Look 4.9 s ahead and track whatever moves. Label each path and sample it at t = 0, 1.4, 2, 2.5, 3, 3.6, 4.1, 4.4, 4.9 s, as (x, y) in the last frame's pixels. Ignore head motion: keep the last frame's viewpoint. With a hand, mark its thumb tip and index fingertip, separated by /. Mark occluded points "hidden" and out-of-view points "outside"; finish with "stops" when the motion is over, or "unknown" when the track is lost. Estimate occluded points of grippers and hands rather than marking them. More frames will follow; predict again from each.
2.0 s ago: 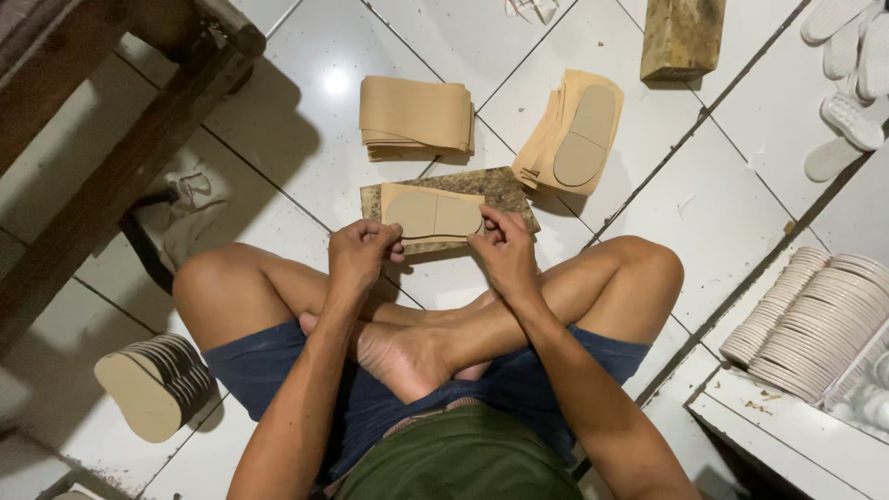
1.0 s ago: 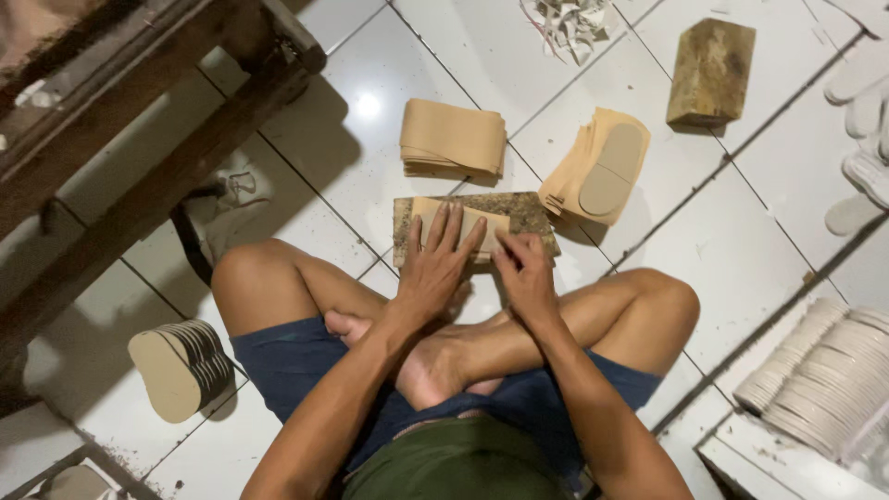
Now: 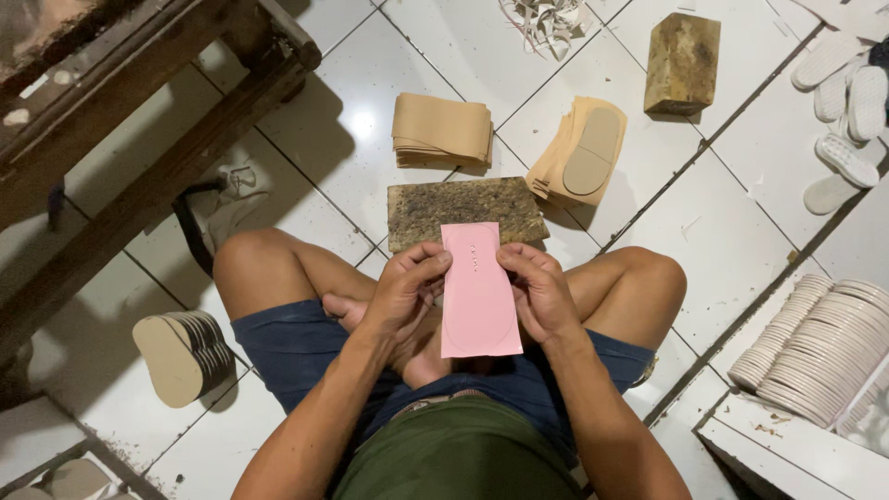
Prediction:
grey insole on tan and pink sheet: (476, 289) (469, 209) (480, 217) (471, 236) (479, 261) (489, 274) (497, 277) (500, 267) (507, 232)
left hand: (446, 257)/(451, 251) (420, 284)/(428, 257) (444, 259)/(452, 226) (461, 272)/(462, 253) (465, 264)/(467, 238) (454, 243)/(461, 241) (466, 248)/(473, 246) (468, 238)/(479, 222) (502, 286)/(506, 273)
right hand: (504, 254)/(496, 255) (386, 250)/(373, 199) (496, 166)/(476, 157) (502, 239)/(496, 240) (512, 260)/(513, 263) (518, 250)/(513, 249) (532, 251)/(527, 253) (529, 249)/(527, 247) (560, 234)/(534, 231)

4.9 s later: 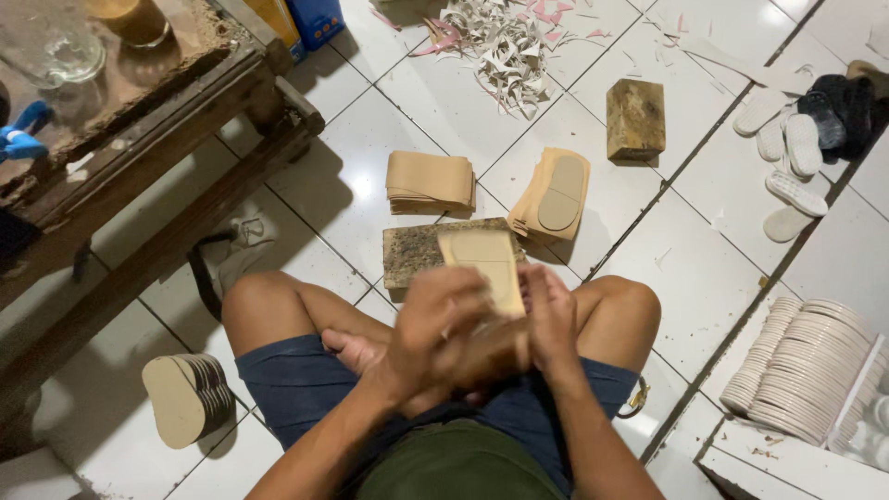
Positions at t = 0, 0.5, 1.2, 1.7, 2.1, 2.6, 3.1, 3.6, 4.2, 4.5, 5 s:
grey insole on tan and pink sheet: (485, 271) (515, 271) (565, 192) (557, 187) (557, 187) (557, 187) (557, 187) (557, 187) (520, 178) hidden hidden
stack of tan sheets with glued insoles: (551, 196) (551, 196) (551, 196) (551, 196) (551, 196) (551, 196) (551, 196) (551, 196) (544, 187) (554, 191) (572, 166)
grey-beige insole: (172, 401) (172, 401) (172, 401) (165, 390) (159, 381) (157, 371) (163, 380) stops
left hand: (478, 313)/(481, 300) (468, 321)/(480, 315) (439, 322)/(441, 305) (150, 359)/(145, 348) (148, 389)/(121, 387) (173, 366)/(126, 369) (175, 379)/(141, 383) (404, 269)/(385, 238) (519, 176)/(519, 164) (530, 175)/(519, 174) (544, 202)/(534, 156)
right hand: (533, 272)/(512, 272) (514, 284)/(503, 277) (573, 216)/(594, 202) (449, 193)/(453, 173) (433, 191)/(431, 178) (422, 169)/(423, 165) (440, 185)/(445, 158) (598, 188)/(577, 198) (559, 181)/(550, 186) (552, 195)/(574, 195) (551, 198)/(572, 184)

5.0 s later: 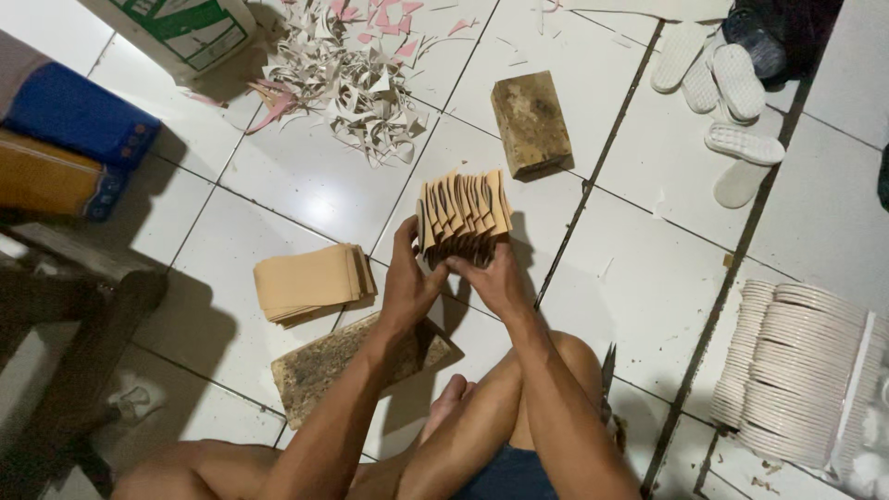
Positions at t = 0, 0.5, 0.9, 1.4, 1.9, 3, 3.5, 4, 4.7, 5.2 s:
grey insole on tan and pink sheet: hidden hidden (432, 281) outside outside stops
stack of tan sheets with glued insoles: (463, 217) (467, 239) (444, 276) (239, 494) outside outside stops
grey-beige insole: outside outside outside outside outside outside outside outside (361, 377) (276, 451)
tan and pink sheet: (308, 279) (308, 279) (308, 279) (308, 279) (308, 279) (308, 279) (308, 279) (299, 269) (294, 244) (331, 367)
left hand: (446, 265)/(416, 217) (461, 257)/(435, 261) (424, 307)/(386, 265) outside outside outside outside (246, 495)/(267, 459) (360, 363)/(350, 334) (264, 410)/(279, 363)
right hand: (453, 258)/(476, 228) (469, 243)/(489, 256) (485, 260)/(452, 263) (267, 450)/(265, 439) (293, 447)/(293, 447) (302, 447)/(303, 442) (346, 400)/(351, 385) (321, 295)/(320, 280) (319, 248)/(312, 240) (372, 358)/(366, 339)

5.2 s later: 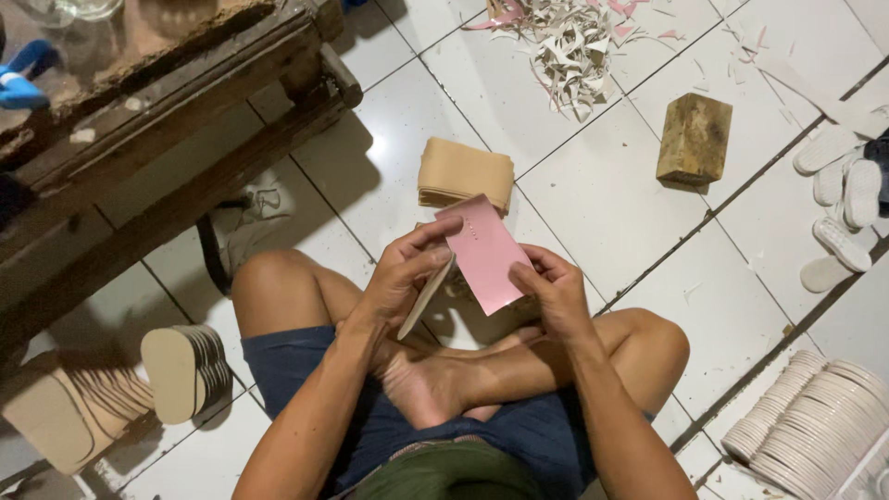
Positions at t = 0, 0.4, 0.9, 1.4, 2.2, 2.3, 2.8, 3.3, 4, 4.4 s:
grey-beige insole: (426, 294) (415, 307) (481, 275) (479, 277) hidden hidden hidden hidden hidden hidden
tan and pink sheet: (485, 253) (476, 267) (481, 270) (481, 270) (467, 306) (470, 314) (487, 336) (489, 338) (483, 354) (485, 279)
left hand: (443, 254)/(457, 226) (407, 270)/(408, 265) (447, 270)/(439, 280) (449, 269)/(440, 281) (448, 299)/(449, 295) (445, 295)/(449, 294) (464, 325)/(463, 306) (475, 349)/(471, 305) (453, 302)/(459, 305) (440, 315)/(441, 274)
right hand: (515, 263)/(511, 247) (486, 306)/(487, 291) (514, 288)/(522, 276) (508, 291)/(517, 279) (491, 315)/(482, 309) (490, 333)/(481, 329) (510, 309)/(503, 311) (511, 323)/(514, 321) (498, 325)/(494, 326) (510, 272)/(514, 261)

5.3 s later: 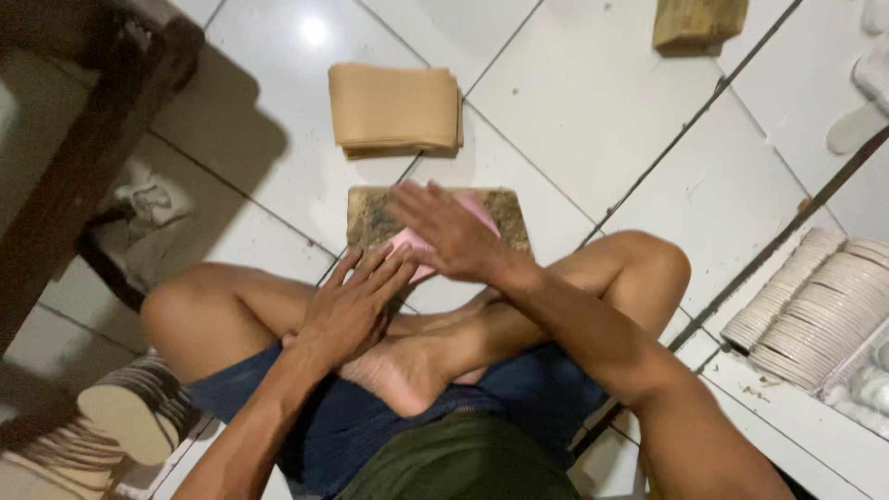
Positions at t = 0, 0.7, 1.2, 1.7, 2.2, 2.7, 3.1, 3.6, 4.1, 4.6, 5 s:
grey-beige insole: hidden (436, 267) (453, 278) (552, 116) stops
tan and pink sheet: (438, 239) (432, 265) (449, 277) (550, 114) stops
grey-beige insole: (125, 422) (125, 422) (125, 422) (125, 422) (111, 397) (113, 395) (67, 441) (166, 399) (329, 315) (397, 278) (440, 216)
tan and pink sheet: (394, 104) (394, 104) (394, 104) (394, 104) (367, 89) (362, 88) (366, 80) (381, 47) (465, 135) (436, 212) (436, 212)
left hand: (386, 318)/(411, 267) (395, 261)/(383, 222) (420, 290)/(410, 239) (169, 360)/(133, 346) (151, 388)/(110, 395) (154, 384)/(71, 402) (82, 441)/(29, 421) (118, 389)/(127, 330) (314, 302)/(290, 265) (374, 272)/(354, 254) (400, 232)/(397, 241)
right hand: (404, 253)/(393, 201) (480, 282)/(475, 264) (487, 306)/(479, 287) (548, 161)/(580, 125) (382, 123)/(385, 107) (380, 122)/(387, 110) (377, 110)/(383, 97) (395, 54)/(398, 53) (492, 152)/(490, 138) (448, 277)/(438, 269) (479, 239)/(491, 207)

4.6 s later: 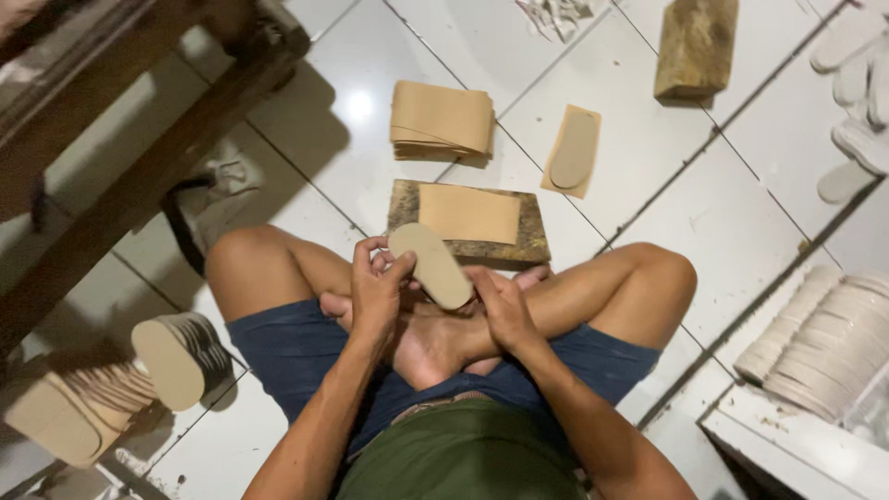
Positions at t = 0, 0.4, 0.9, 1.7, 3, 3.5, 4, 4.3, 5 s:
grey-beige insole: (429, 265) (473, 218) (471, 217) hidden (475, 254) (571, 225) (592, 234) (612, 238) (402, 267)
tan and pink sheet: (469, 214) (469, 214) (469, 214) (486, 269) (458, 242) (483, 251) (445, 288) (484, 229) (462, 218)
left hand: (411, 254)/(395, 240) (436, 226)/(432, 237) (439, 224)/(431, 237) (482, 272)/(488, 257) (436, 243)/(439, 224) (440, 268)/(456, 270) (425, 279)/(445, 271) (445, 220)/(451, 211) (385, 248)/(375, 231)
right hand: (474, 274)/(465, 268) (504, 246)/(516, 220) (504, 244)/(516, 218) (516, 247)/(508, 241) (484, 266)/(491, 236) (606, 226)/(587, 222) (626, 234)/(607, 225) (647, 238)/(631, 232) (462, 274)/(469, 230)

